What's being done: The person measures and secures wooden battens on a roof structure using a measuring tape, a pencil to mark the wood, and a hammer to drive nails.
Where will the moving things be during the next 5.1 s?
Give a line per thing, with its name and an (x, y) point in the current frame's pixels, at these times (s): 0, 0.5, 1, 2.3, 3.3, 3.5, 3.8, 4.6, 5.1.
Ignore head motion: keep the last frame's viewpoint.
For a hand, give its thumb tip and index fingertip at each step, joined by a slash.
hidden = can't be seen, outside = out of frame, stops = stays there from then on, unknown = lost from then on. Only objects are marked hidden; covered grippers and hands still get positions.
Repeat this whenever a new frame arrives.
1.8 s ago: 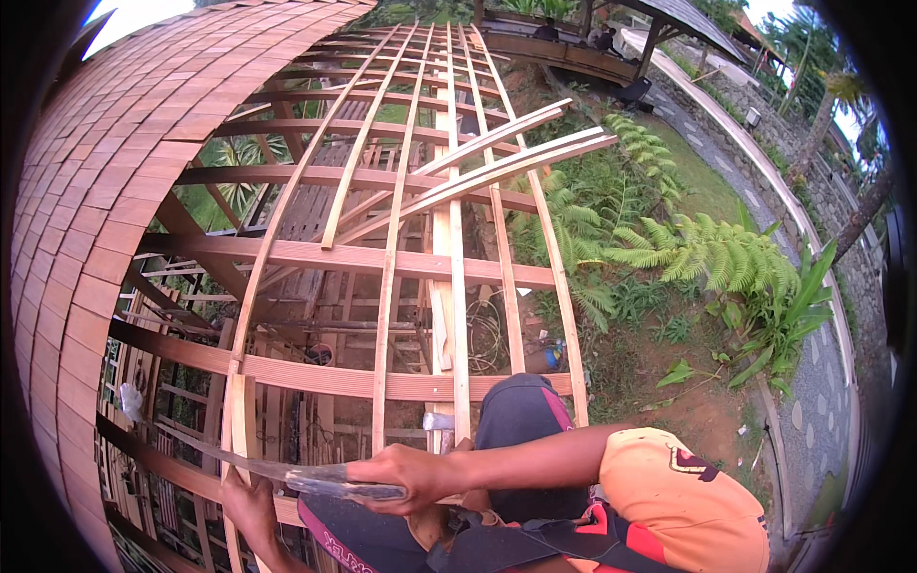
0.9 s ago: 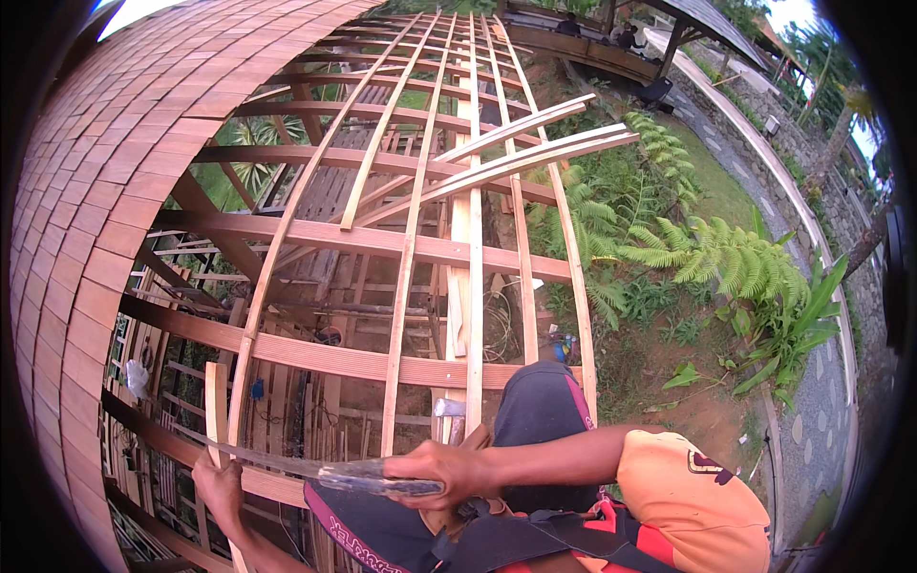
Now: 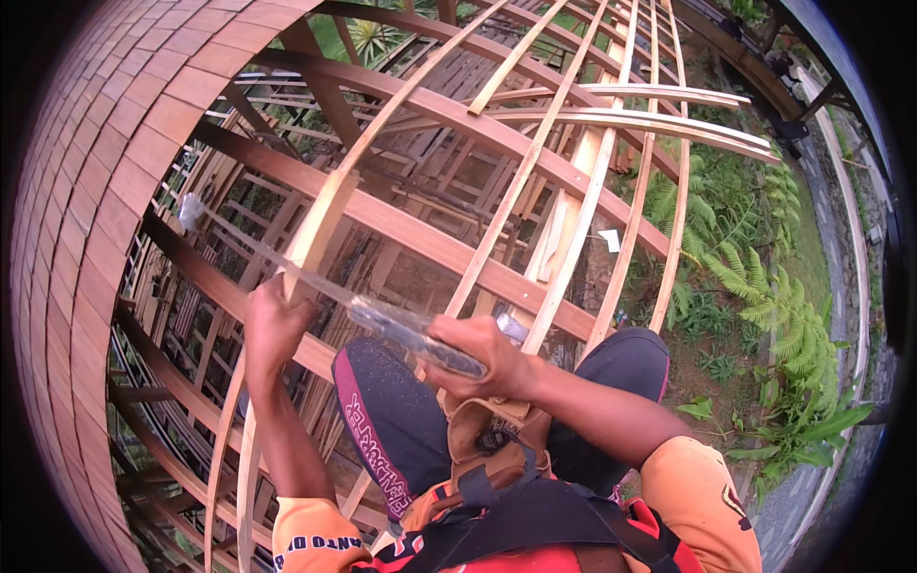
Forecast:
hand saw: (344, 297) (328, 305) (373, 335) (341, 279) (389, 304) (401, 333) (358, 295) (693, 216) (647, 291)
long pale wooden batten: (259, 394) (253, 427) (227, 430) (293, 362) (320, 319) (272, 364) (298, 363) (296, 377) (334, 292)
left hand: (302, 303)/(295, 290) (296, 315)/(287, 306) (267, 307)/(264, 302) (330, 311)/(331, 305) (333, 319)/(331, 319) (305, 325)/(304, 324) (333, 322)/(332, 320) (344, 290)/(321, 287) (353, 292)/(338, 286)
right hand: (429, 368)/(436, 354) (416, 366)/(421, 351) (468, 383)/(476, 370) (429, 348)/(436, 336) (474, 380)/(480, 365) (490, 395)/(494, 383) (434, 367)/(442, 353) (688, 320)/(699, 313) (604, 340)/(626, 322)

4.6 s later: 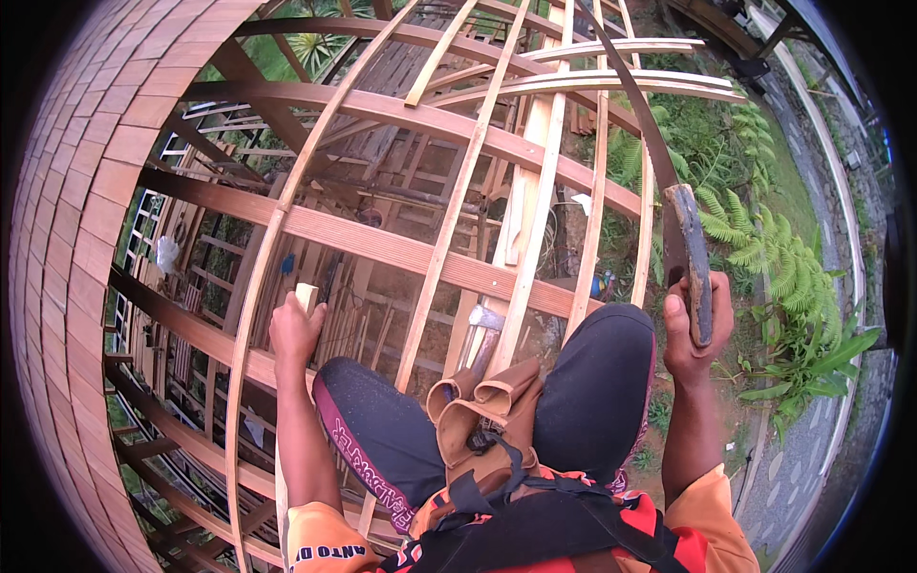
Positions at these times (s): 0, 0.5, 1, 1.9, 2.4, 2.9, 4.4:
hand saw: (668, 179) (638, 260) (577, 240) (578, 248) stops
long pale wooden batten: (289, 401) (325, 310) (333, 314) (320, 452) (308, 422) (307, 338) (338, 351)
left hand: (320, 307)/(297, 308) (333, 306)/(317, 302) (339, 313)/(323, 305) (310, 452)/(291, 458) (320, 454)/(304, 463) (335, 305)/(314, 318) (502, 445)/(500, 445)
right hand: (675, 295)/(687, 285) (595, 316)/(615, 294) (551, 298)/(556, 286) (566, 335)/(574, 310) (551, 323)/(553, 302) (550, 328)/(548, 312) (481, 347)/(480, 347)

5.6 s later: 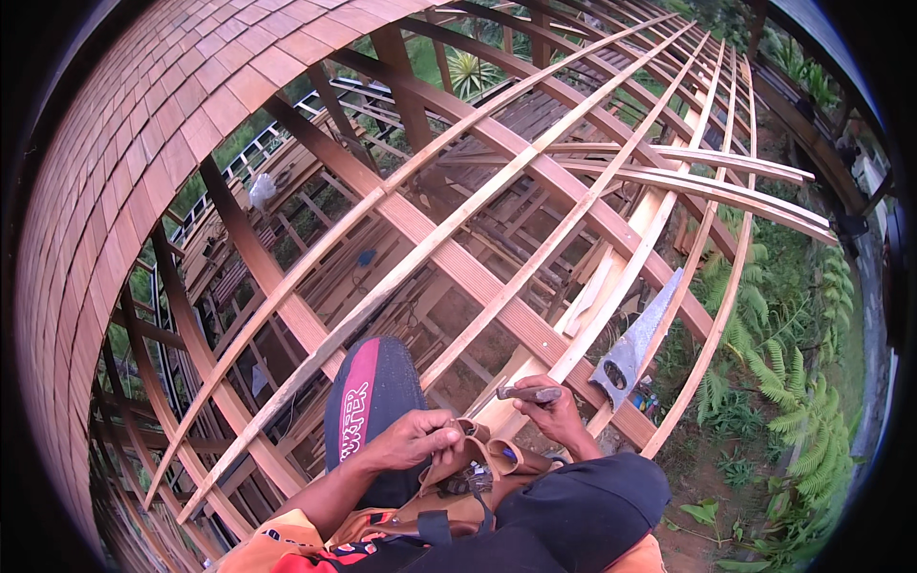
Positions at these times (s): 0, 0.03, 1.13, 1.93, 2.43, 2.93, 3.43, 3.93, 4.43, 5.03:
long pale wooden batten: (368, 304) (368, 304) (415, 256) (456, 211) (455, 205) (453, 207) (451, 212) (312, 339) stops
hatchet-style hammer with wooden handle: (533, 395) (534, 397) (617, 381) (561, 145) (548, 124) (565, 123) (560, 221) (555, 229) (560, 213) (571, 190)
left hand: (455, 431)/(453, 446) (448, 419)/(451, 435) (522, 140)/(522, 140) (528, 151)/(524, 149) (529, 153)/(526, 151) (530, 152)/(526, 151) (524, 152)/(522, 150) (432, 226)/(418, 206) (342, 458)/(347, 473) (368, 455)/(357, 466)
right hand: (513, 407)/(517, 390) (515, 408)/(517, 393) (598, 416)/(604, 404) (567, 179)/(575, 156) (547, 159)/(555, 139) (553, 151)/(564, 134) (527, 237)/(539, 239) (520, 242)/(539, 247) (529, 231)/(550, 237) (543, 220)/(557, 221)

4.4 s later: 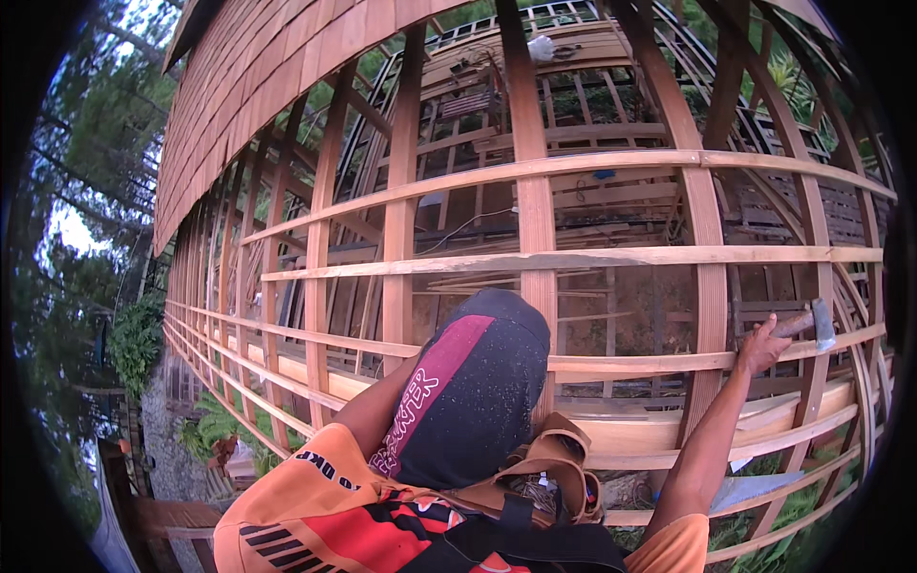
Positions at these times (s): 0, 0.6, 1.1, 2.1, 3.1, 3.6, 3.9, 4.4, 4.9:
long pale wooden batten: (545, 261) (545, 261) (545, 261) (545, 261) (545, 261) (715, 259) (713, 247) stops
hatchet-style hammer with wooden handle: (802, 324) (831, 330) hidden (757, 326) (687, 284) (705, 273) (789, 234) (794, 237) (849, 262)
left hand: (464, 346)/(455, 357) (489, 364)/(469, 360) (487, 375)/(478, 368) (467, 370)/(460, 357) (616, 309)/(616, 253) (668, 273)/(660, 260) (687, 289)/(663, 263) stops
right hand: (774, 312)/(779, 333) (798, 330)/(803, 342) unknown

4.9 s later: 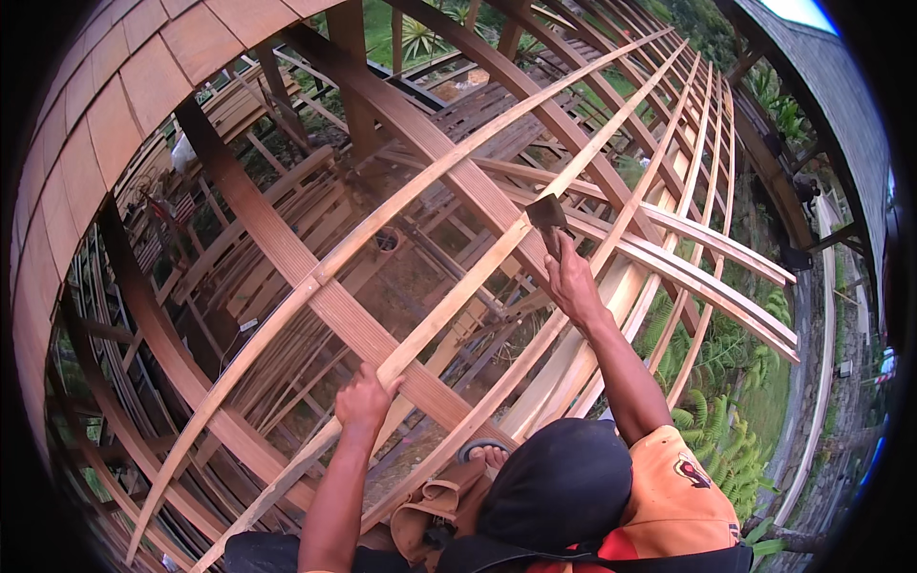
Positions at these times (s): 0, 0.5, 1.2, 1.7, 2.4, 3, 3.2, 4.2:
hatchet-style hammer with wooden handle: (550, 229) (554, 229) (657, 251) (644, 277) (542, 240) (554, 235) (575, 268) (556, 251)
right hand: (551, 255)/(560, 230) (547, 254)/(558, 238) (602, 261)/(617, 211) (595, 290)/(603, 238) (546, 262)/(552, 262) (551, 259)/(548, 261) (563, 279)/(553, 266) (556, 272)/(551, 270)

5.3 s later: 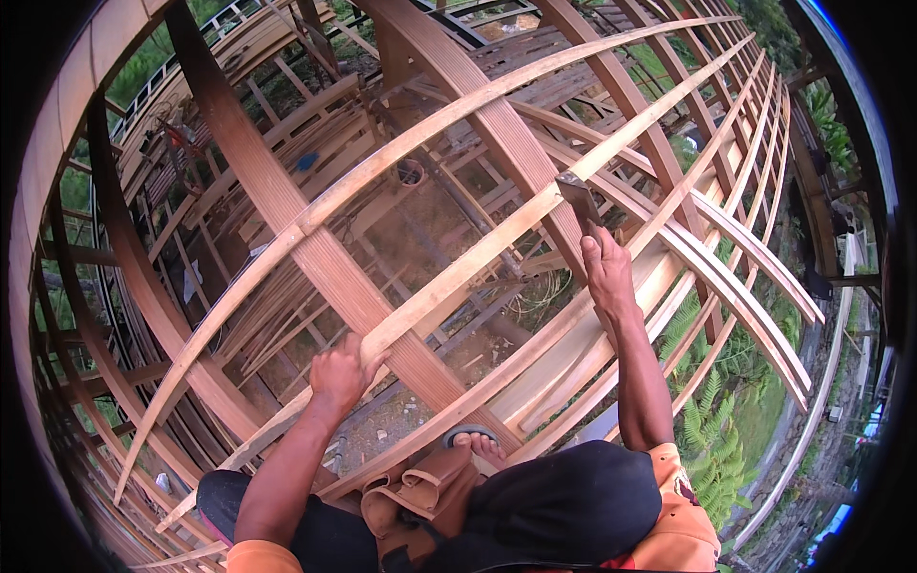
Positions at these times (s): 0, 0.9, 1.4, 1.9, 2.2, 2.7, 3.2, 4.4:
hatchet-style hammer with wooden handle: (583, 206) (623, 259) (585, 205) (634, 251) (588, 200) (619, 198) (708, 289) (618, 196)
right hand: (583, 234)/(586, 239) (618, 278)/(600, 256) (588, 232)/(592, 230) (624, 256)/(605, 248) (600, 223)/(612, 236) (614, 231)/(604, 221) (687, 296)/(651, 241) (614, 220)/(614, 251)

